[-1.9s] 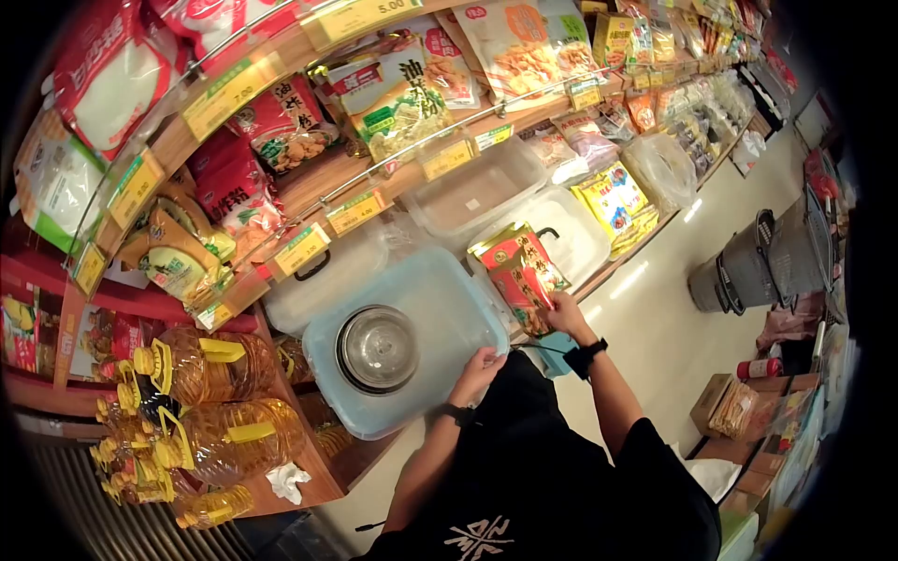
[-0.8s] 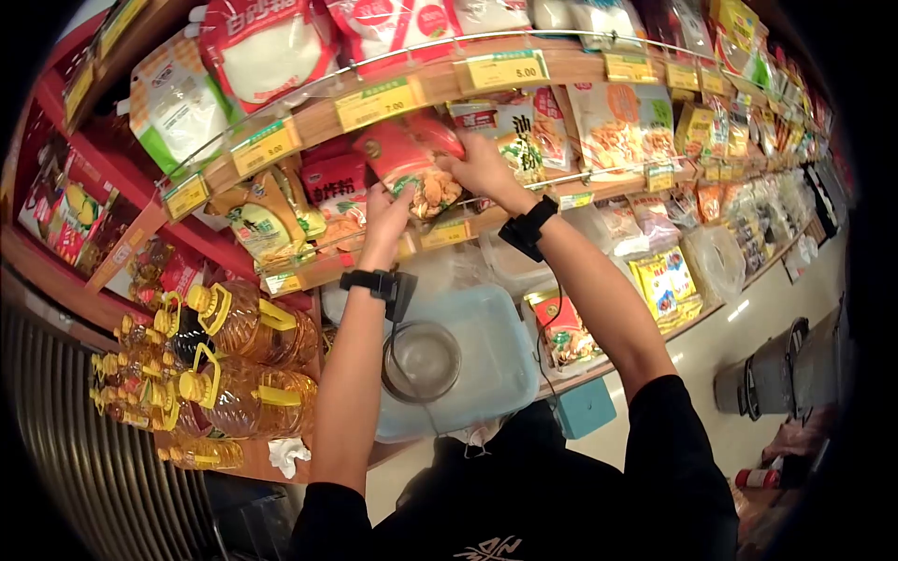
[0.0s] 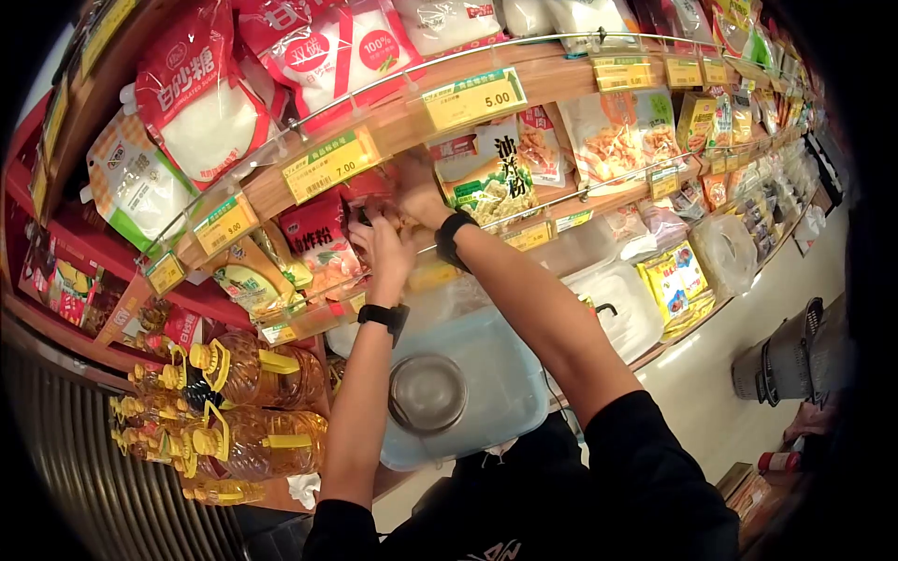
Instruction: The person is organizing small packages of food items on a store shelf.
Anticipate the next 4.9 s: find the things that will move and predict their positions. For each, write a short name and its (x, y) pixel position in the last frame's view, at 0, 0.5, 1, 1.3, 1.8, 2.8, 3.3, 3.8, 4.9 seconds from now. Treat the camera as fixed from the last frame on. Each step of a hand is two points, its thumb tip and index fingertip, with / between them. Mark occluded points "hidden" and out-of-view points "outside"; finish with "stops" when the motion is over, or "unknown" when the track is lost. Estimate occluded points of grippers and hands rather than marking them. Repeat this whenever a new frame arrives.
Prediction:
red frying powder packet with gold edges: (568, 340) (568, 340) (568, 340) (568, 340) (570, 339) (548, 373) (415, 247) (376, 207) (388, 199)
left hand: (400, 226)/(368, 193) (403, 227)/(388, 212) (420, 230)/(415, 219) (471, 278)/(469, 270) (552, 422)/(550, 411) (549, 392)/(549, 374) (406, 259)/(406, 246) (401, 233)/(375, 223) (401, 258)/(396, 251)
right hand: (390, 185)/(398, 159) (378, 161)/(398, 139) (584, 340)/(588, 324) (617, 413)/(623, 407) (582, 349)/(603, 337) (574, 380)/(572, 365) (442, 233)/(439, 216) (395, 183)/(391, 171) (474, 303)/(465, 296)

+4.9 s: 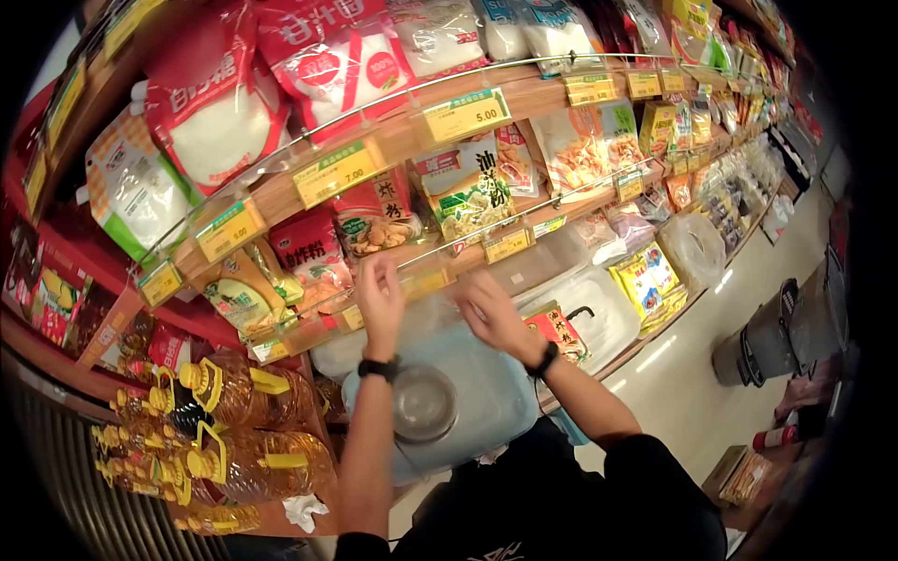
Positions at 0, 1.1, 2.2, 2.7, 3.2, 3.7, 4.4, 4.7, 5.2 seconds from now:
red frying powder packet with gold edges: (557, 332) (544, 341) (507, 290) (390, 214) (386, 222) (383, 222) (369, 222) (374, 214) (380, 215)
left hand: (394, 266)/(389, 260) (540, 391)/(530, 384) (493, 319)/(486, 306) (362, 217)/(354, 211) (378, 242)/(350, 221) (393, 244)/(389, 242) (424, 261)/(411, 256) (418, 264)/(407, 257) (440, 274)/(438, 278)
right hand: (467, 303)/(458, 297) (567, 350)/(580, 337) (535, 310)/(532, 273) (400, 203)/(402, 179) (402, 210)/(406, 165) (406, 242)/(404, 235) (402, 205)/(399, 158) (427, 243)/(427, 207) (607, 426)/(610, 421)

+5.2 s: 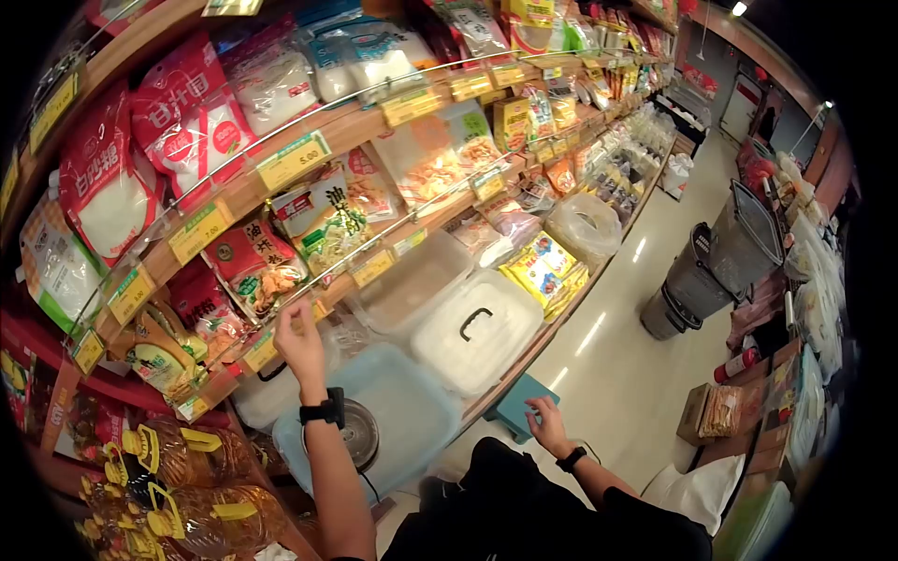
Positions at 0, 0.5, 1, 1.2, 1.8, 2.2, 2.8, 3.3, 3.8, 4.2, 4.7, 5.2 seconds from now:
left hand: (307, 304)/(308, 309) (416, 435)/(410, 447) (368, 488)/(367, 491) (361, 477)/(365, 483) (273, 422)/(273, 427) (232, 410)/(230, 406) (215, 363)/(195, 349) (224, 359)/(197, 339) (224, 357)/(204, 338) (225, 357)/(209, 338) (218, 358)/(204, 342) (212, 355)/(195, 342)
right hand: (526, 410)/(527, 404) (532, 460)/(531, 452) (525, 485)/(523, 474) (509, 487)/(507, 475) (366, 452)/(357, 431) (276, 405)/(267, 380) (207, 344)/(211, 322) (217, 343)/(213, 324) (221, 334)/(230, 309) (223, 334)/(230, 322) (218, 319)/(224, 319) (213, 265)/(218, 272)

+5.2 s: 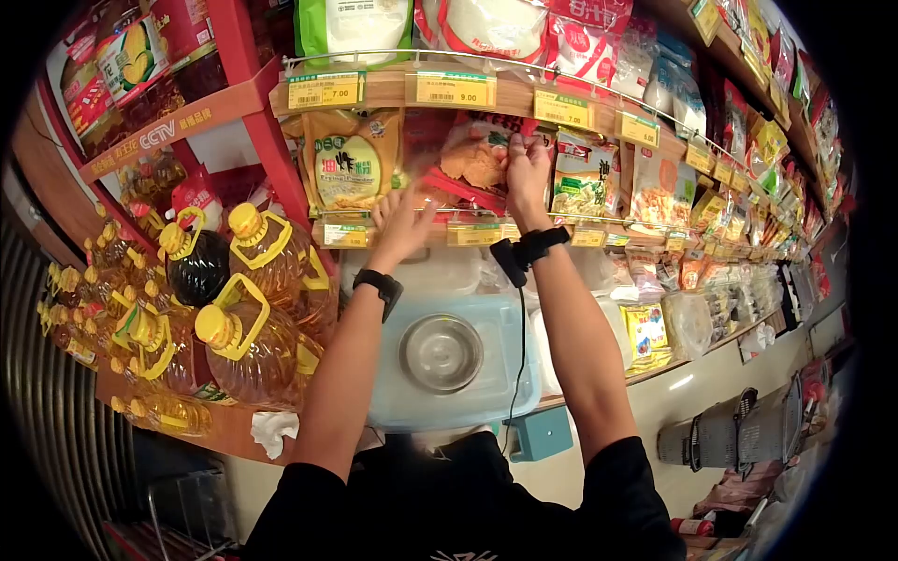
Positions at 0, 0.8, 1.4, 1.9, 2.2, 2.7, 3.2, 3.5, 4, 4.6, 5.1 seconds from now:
small red frying powder packet: (477, 161) (524, 398) (508, 361) stops
round steel bowl: (442, 352) (442, 352) (442, 352) (442, 344) (428, 318) (422, 261) stops
left hand: (431, 203)/(415, 181) (516, 403)/(522, 393) (449, 378)/(451, 393) (429, 375)/(419, 378) (417, 347)/(400, 348) (413, 280)/(408, 284) (419, 285)/(413, 293) (426, 338)/(424, 336) (451, 324)/(453, 325) (361, 270)/(411, 253) (432, 434)/(443, 398)
right hand: (514, 137)/(512, 146) (527, 416)/(529, 408) (526, 367)/(533, 351) (529, 376)/(535, 361) (531, 382)/(538, 366) (553, 401)/(560, 386) (565, 398)/(571, 388) (554, 385)/(556, 374) (541, 333)/(541, 319) (450, 198)/(460, 195) (456, 168)/(456, 167)

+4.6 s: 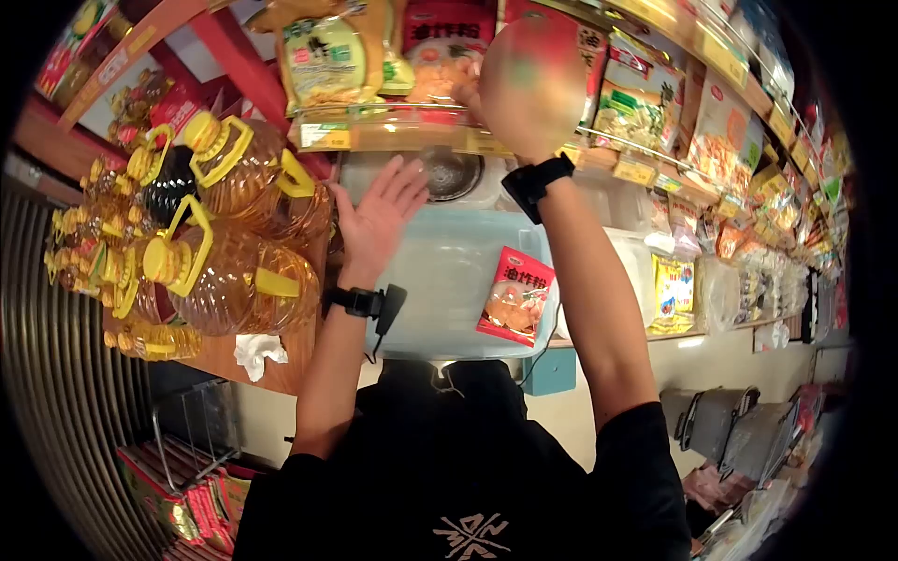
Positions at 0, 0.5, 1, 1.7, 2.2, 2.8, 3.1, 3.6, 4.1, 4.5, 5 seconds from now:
small red frying powder packet: (446, 53) (449, 47) (443, 57) (442, 58) (460, 79) (489, 308) (487, 288) (480, 291) (467, 289) stops
left hand: (333, 180)/(402, 159) (404, 387)/(427, 340) (407, 474)/(477, 433) (358, 389)/(446, 320) (371, 207)/(411, 193) (486, 308)/(479, 299) (482, 285)/(474, 273) (471, 296)/(463, 283) (444, 113)/(443, 97) (428, 75)/(424, 54) (438, 57)/(421, 44)
right hand: (460, 92)/(475, 91) (470, 56)/(472, 56) (464, 59)/(462, 55) (464, 49)/(466, 47) (508, 71)/(496, 63) (502, 320)/(510, 309) (498, 300)/(512, 288) (502, 305)/(512, 299) (465, 91)/(471, 80) (448, 73)/(470, 59) (449, 62)/(456, 69)

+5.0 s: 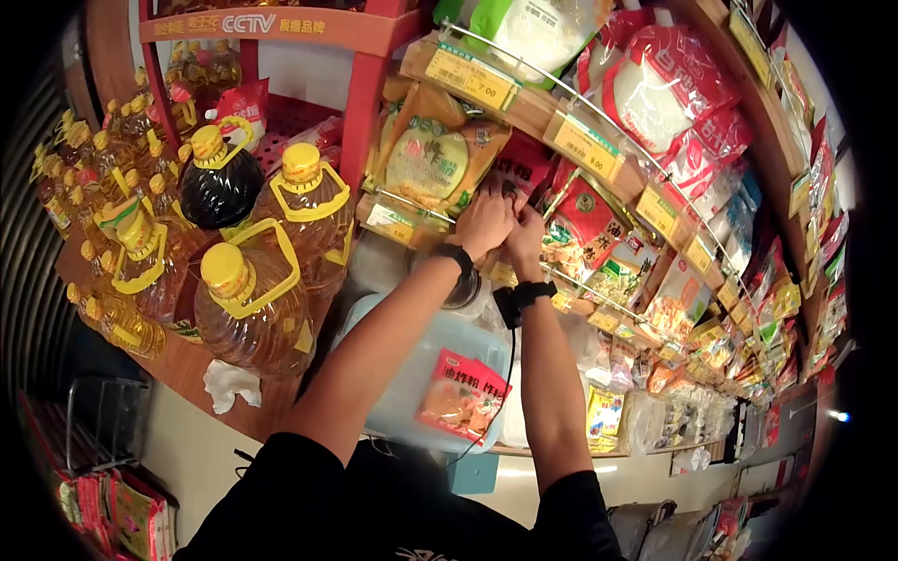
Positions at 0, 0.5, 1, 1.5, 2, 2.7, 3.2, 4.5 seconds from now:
small red frying powder packet: (514, 180) (554, 215) (481, 403) (471, 401) (477, 395) (465, 398) stops
small red frying powder packet: hidden hidden (508, 179) (508, 179) (508, 179) (515, 177) (517, 176) (552, 287)
left hand: (507, 202)/(496, 182) (537, 219)/(529, 202) (469, 399)/(465, 378) (453, 402)/(451, 388) (472, 370)/(468, 357) (500, 217)/(496, 178) (496, 214)/(494, 195) (529, 279)/(529, 264)
right hand: (505, 204)/(506, 210) (571, 233)/(568, 230) (482, 412)/(486, 414) (471, 414)/(489, 405) (492, 382)/(506, 372) (510, 220)/(516, 190) (505, 201)/(517, 199) (552, 326)/(556, 315)

